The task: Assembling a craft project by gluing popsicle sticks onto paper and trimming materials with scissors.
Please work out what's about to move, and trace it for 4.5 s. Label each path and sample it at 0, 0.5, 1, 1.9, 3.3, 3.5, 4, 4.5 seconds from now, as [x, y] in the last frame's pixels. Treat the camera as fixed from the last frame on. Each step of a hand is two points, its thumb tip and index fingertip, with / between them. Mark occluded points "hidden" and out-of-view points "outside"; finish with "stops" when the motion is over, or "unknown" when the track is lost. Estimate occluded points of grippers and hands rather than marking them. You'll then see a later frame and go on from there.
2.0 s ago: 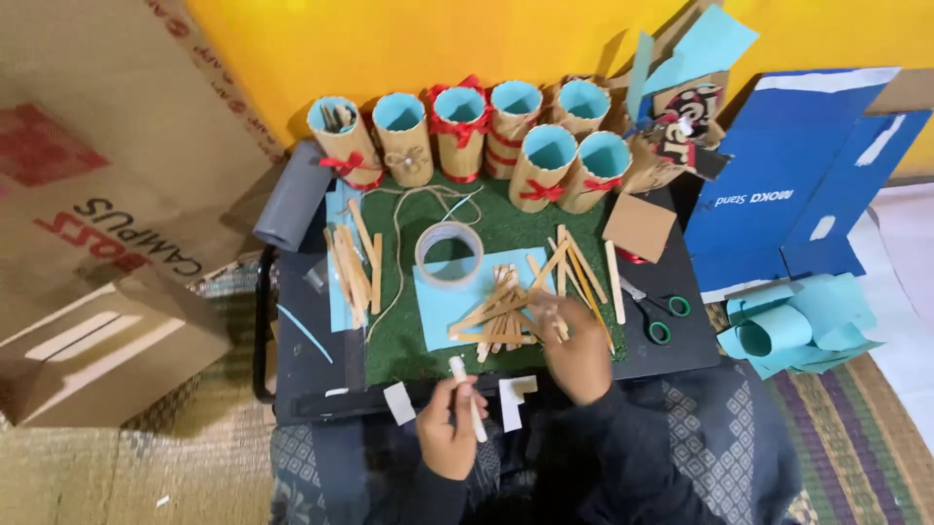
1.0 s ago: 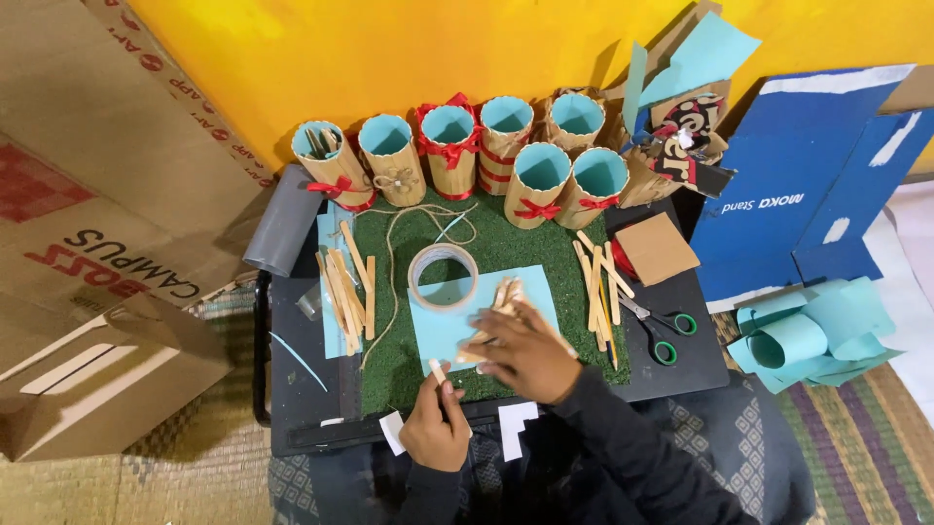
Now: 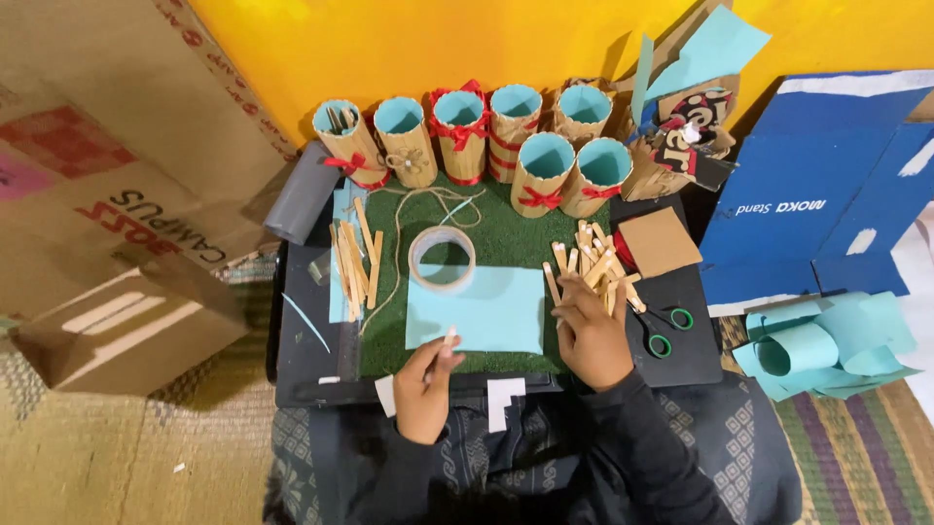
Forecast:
wooden popsicle stick with tape: [442, 354] [543, 325] [560, 307] [552, 315] [534, 294] [528, 290] [518, 288] [521, 288]
left hand: [451, 354]/[452, 339] [553, 313]/[558, 310] [559, 303]/[570, 303] [553, 310]/[562, 316] [533, 278]/[530, 276] [526, 273]/[522, 276] [517, 280]/[514, 275] [520, 281]/[518, 276]
right hand: [566, 322]/[558, 318] [570, 303]/[571, 289] [573, 304]/[578, 300] [570, 300]/[575, 312] [589, 294]/[602, 295] [605, 285]/[600, 276] [533, 329]/[532, 321] [529, 329]/[533, 329]

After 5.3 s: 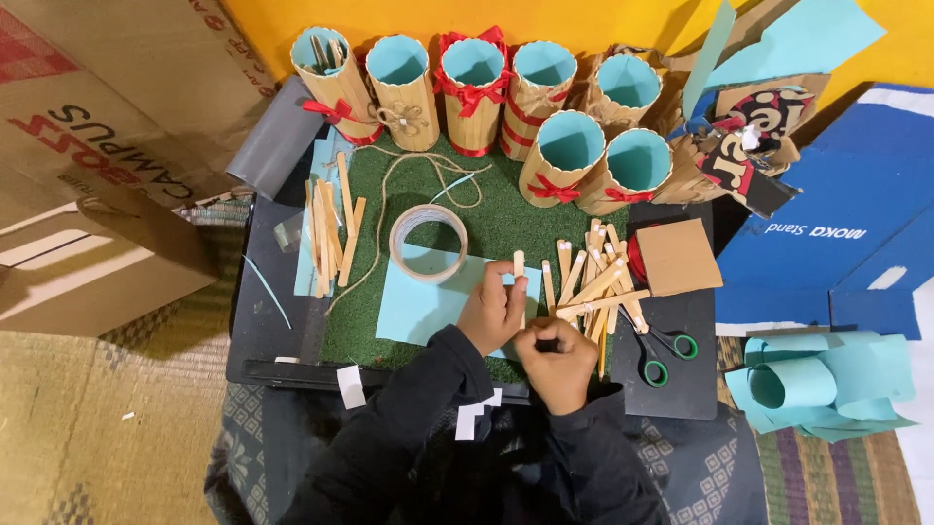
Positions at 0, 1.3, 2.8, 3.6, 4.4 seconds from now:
right hand: [530, 328]/[539, 342] [518, 333]/[524, 339] [531, 328]/[530, 325] [538, 321]/[535, 320] [537, 325]/[536, 333]

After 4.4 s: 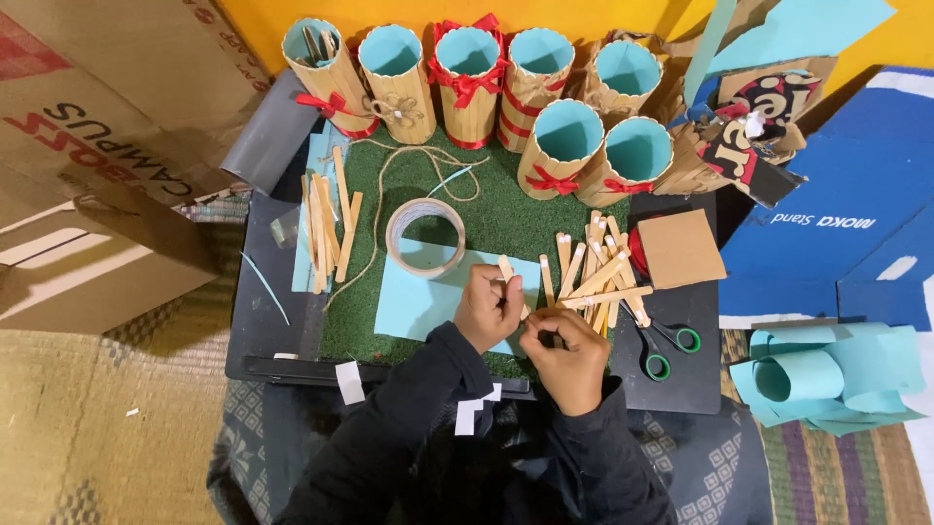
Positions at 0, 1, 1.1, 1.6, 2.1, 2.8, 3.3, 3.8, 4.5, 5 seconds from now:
wooden popsicle stick with tape: [514, 287] [506, 278] [506, 278] [515, 280] [518, 283] [512, 274] [515, 287] [524, 314] [522, 299] [531, 309]
left hand: [518, 281]/[511, 283] [507, 271]/[500, 273] [508, 271]/[501, 273] [518, 274]/[504, 267] [520, 275]/[508, 268] [514, 268]/[502, 257] [521, 272]/[506, 275] [516, 304]/[504, 315] [507, 299]/[514, 275] [506, 295]/[517, 273]
right hand: [533, 319]/[533, 327] [589, 294]/[592, 288] [588, 298]/[593, 285] [811, 181]/[837, 172] [809, 86]/[820, 69] [808, 98]/[799, 70] [519, 331]/[525, 320] [534, 333]/[532, 326] [529, 317]/[530, 312] [545, 326]/[540, 324]

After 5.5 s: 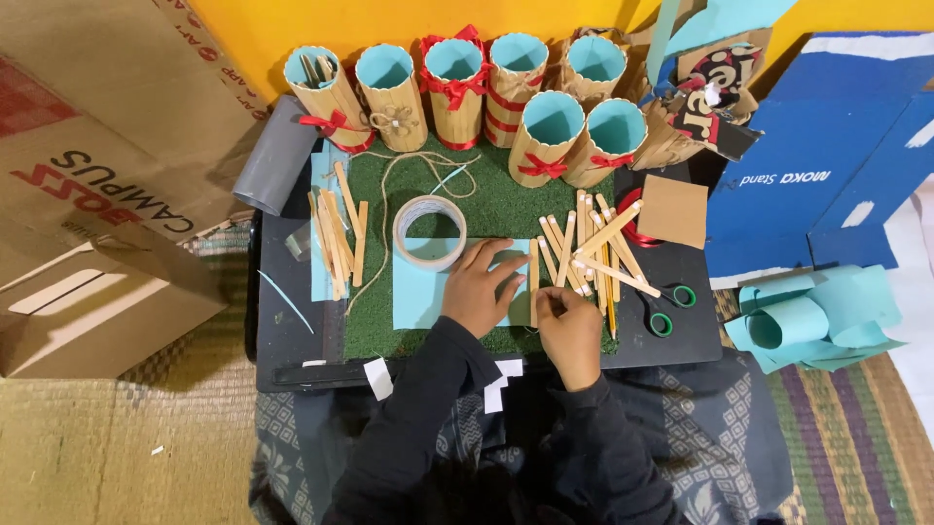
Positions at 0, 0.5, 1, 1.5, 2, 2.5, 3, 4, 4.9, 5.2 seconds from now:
left hand: [520, 276]/[529, 257] [524, 277]/[531, 264] [527, 280]/[529, 265] [526, 280]/[528, 264] [525, 281]/[528, 264] [523, 281]/[527, 264] [522, 280]/[527, 263] [516, 321]/[523, 296] stops
right hand: [547, 296]/[545, 295] [546, 293]/[545, 287] [547, 294]/[544, 286] [545, 296]/[543, 289] [542, 295]/[543, 287] [536, 306]/[536, 288] [535, 306]/[536, 289] [532, 349]/[530, 334] [540, 326]/[543, 329] [539, 314]/[532, 325]

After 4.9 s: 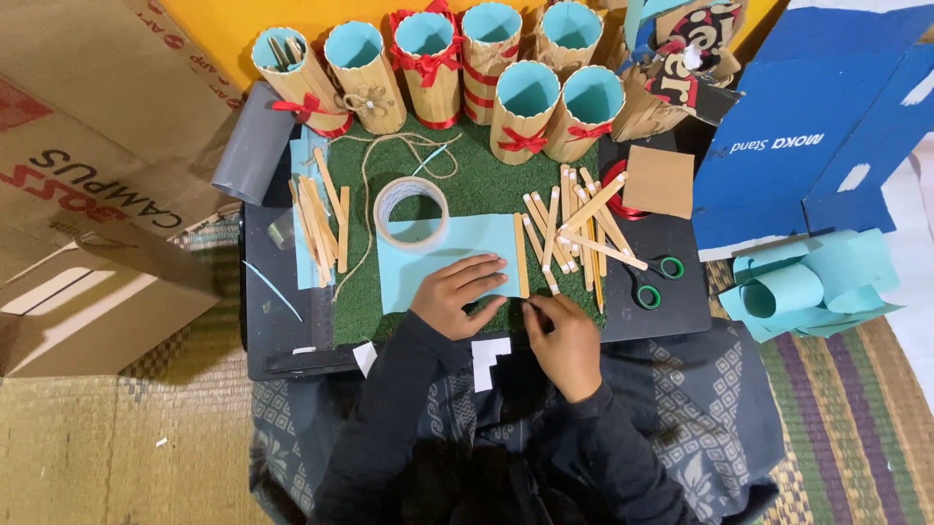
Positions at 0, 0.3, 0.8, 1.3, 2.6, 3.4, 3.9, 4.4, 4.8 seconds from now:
wooden popsicle stick with tape: [521, 255] [520, 251] [519, 248] [532, 247] [467, 374] [455, 418] [459, 436] [450, 509] [444, 510]
light blue paper sheet: [450, 262] [450, 262] [453, 271] [481, 281] [486, 392] [459, 382] [453, 382] [435, 405] [432, 413]
green-handled scissors: [644, 271] [644, 271] [644, 271] [644, 271] [646, 285] [648, 305] [633, 414] [599, 487] [591, 497]
left hand: [506, 296]/[508, 276] [506, 298]/[508, 280] [525, 233]/[514, 165] [531, 253]/[533, 228] [460, 379]/[468, 355] [453, 423]/[464, 405] [461, 434]/[466, 421] [477, 497]/[471, 495] [476, 497]/[465, 494]
right hand: [528, 303]/[531, 306] [526, 291]/[520, 302] [528, 301]/[526, 301] [561, 287]/[560, 282] [636, 317]/[658, 278] [659, 345]/[646, 305] [651, 502]/[606, 382] outside/[599, 458] outside/[602, 470]

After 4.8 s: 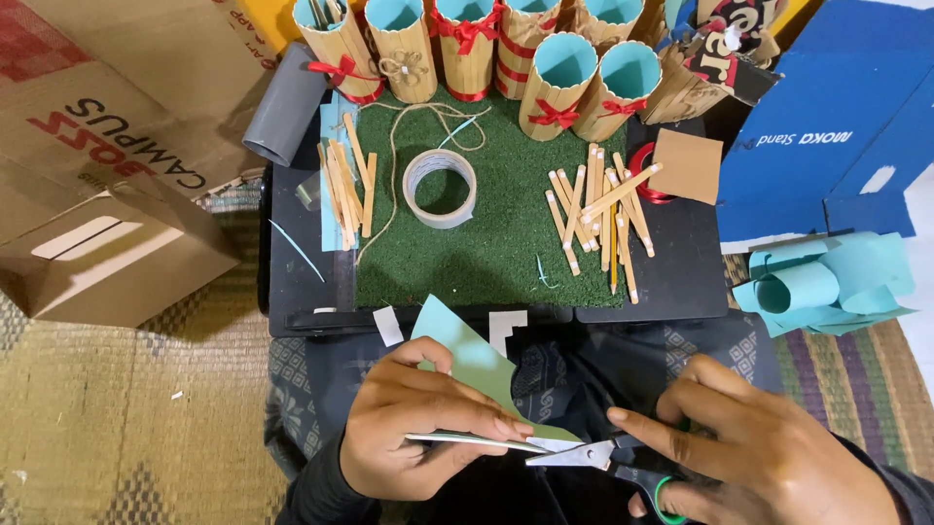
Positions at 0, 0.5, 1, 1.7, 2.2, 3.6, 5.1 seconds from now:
wooden popsicle stick with tape: [493, 442] [489, 458] hidden hidden hidden [514, 462] [552, 301]
light blue paper sheet: [470, 362] [467, 367] [444, 299] [420, 315] [471, 410] [538, 446] [498, 280]
green-handled scissors: [613, 458] [616, 466] [668, 315] [606, 266] [560, 319] [652, 420] [714, 299]
left hand: [514, 441]/[506, 435] [517, 455]/[507, 449] [546, 378]/[540, 396] [561, 393]/[558, 338] [494, 421]/[487, 307] [529, 471]/[529, 455] [527, 341]/[535, 321]
right hand: [660, 493]/[628, 431] [658, 484]/[639, 443] [624, 380]/[623, 318] [559, 313]/[573, 269] [612, 365]/[559, 307] [714, 436]/[670, 390] [688, 367]/[733, 261]

